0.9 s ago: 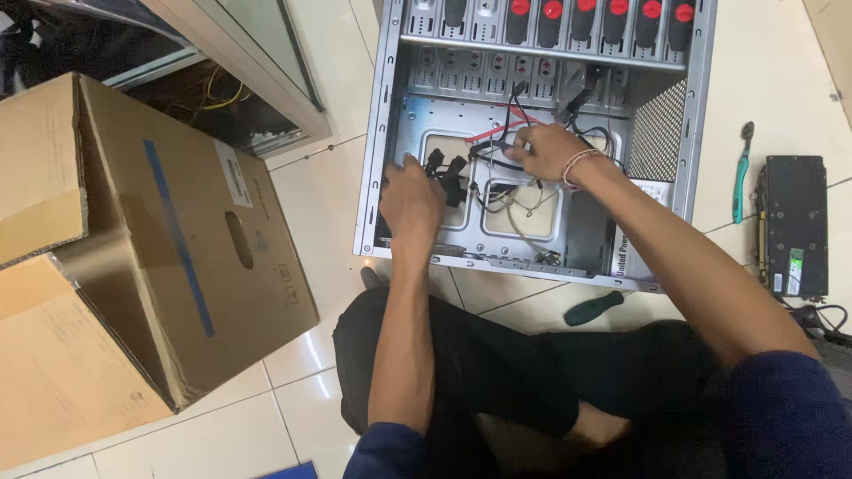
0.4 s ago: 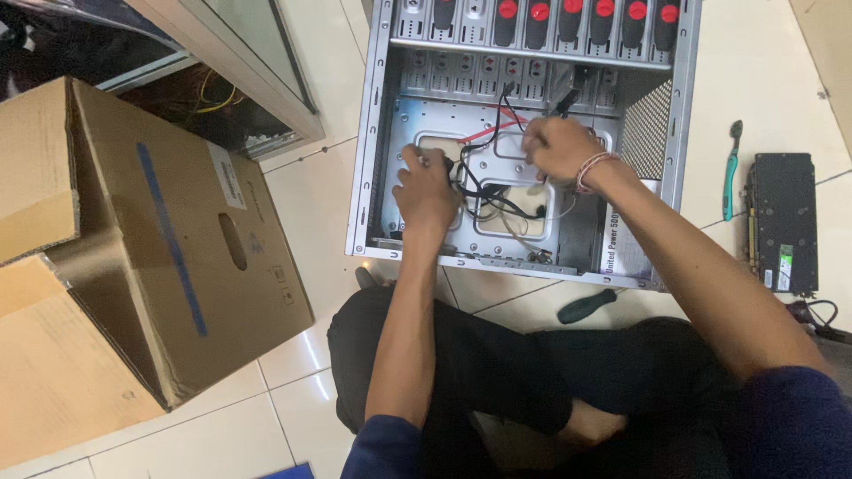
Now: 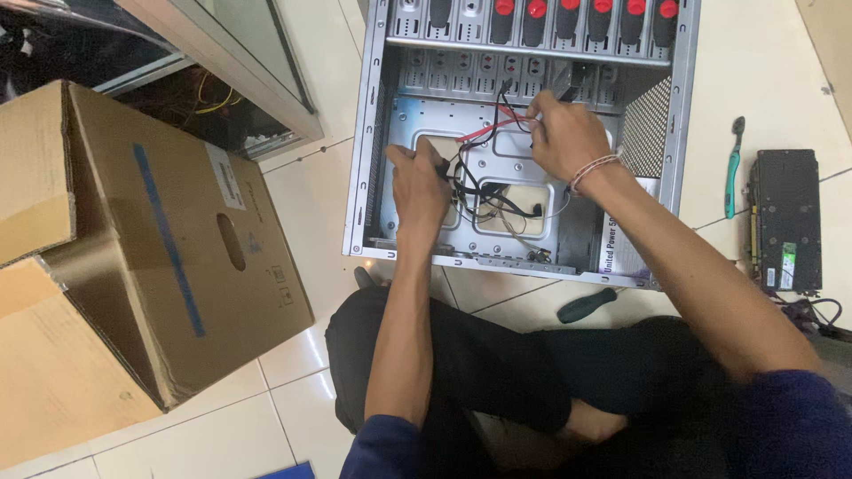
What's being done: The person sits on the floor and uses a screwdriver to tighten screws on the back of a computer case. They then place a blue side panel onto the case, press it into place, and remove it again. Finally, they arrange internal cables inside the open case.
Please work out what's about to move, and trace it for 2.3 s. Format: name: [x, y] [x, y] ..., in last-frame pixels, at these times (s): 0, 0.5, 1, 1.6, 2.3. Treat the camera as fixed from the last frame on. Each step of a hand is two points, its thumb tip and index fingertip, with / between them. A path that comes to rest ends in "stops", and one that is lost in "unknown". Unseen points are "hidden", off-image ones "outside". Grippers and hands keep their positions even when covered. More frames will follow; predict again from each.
black power cable bundle: [458, 180] [424, 180] stops
thin grey cable: [559, 202] [543, 176] [574, 180] [592, 177] [724, 344]
left hand: [435, 182]/[435, 165] [506, 193]/[512, 169] [516, 212]/[525, 190] [568, 165]/[560, 166] [689, 365]/[714, 372]
right hand: [540, 128]/[535, 119] [566, 162]/[560, 146] [629, 187]/[624, 178] [621, 186]/[619, 206] [731, 359]/[740, 318]

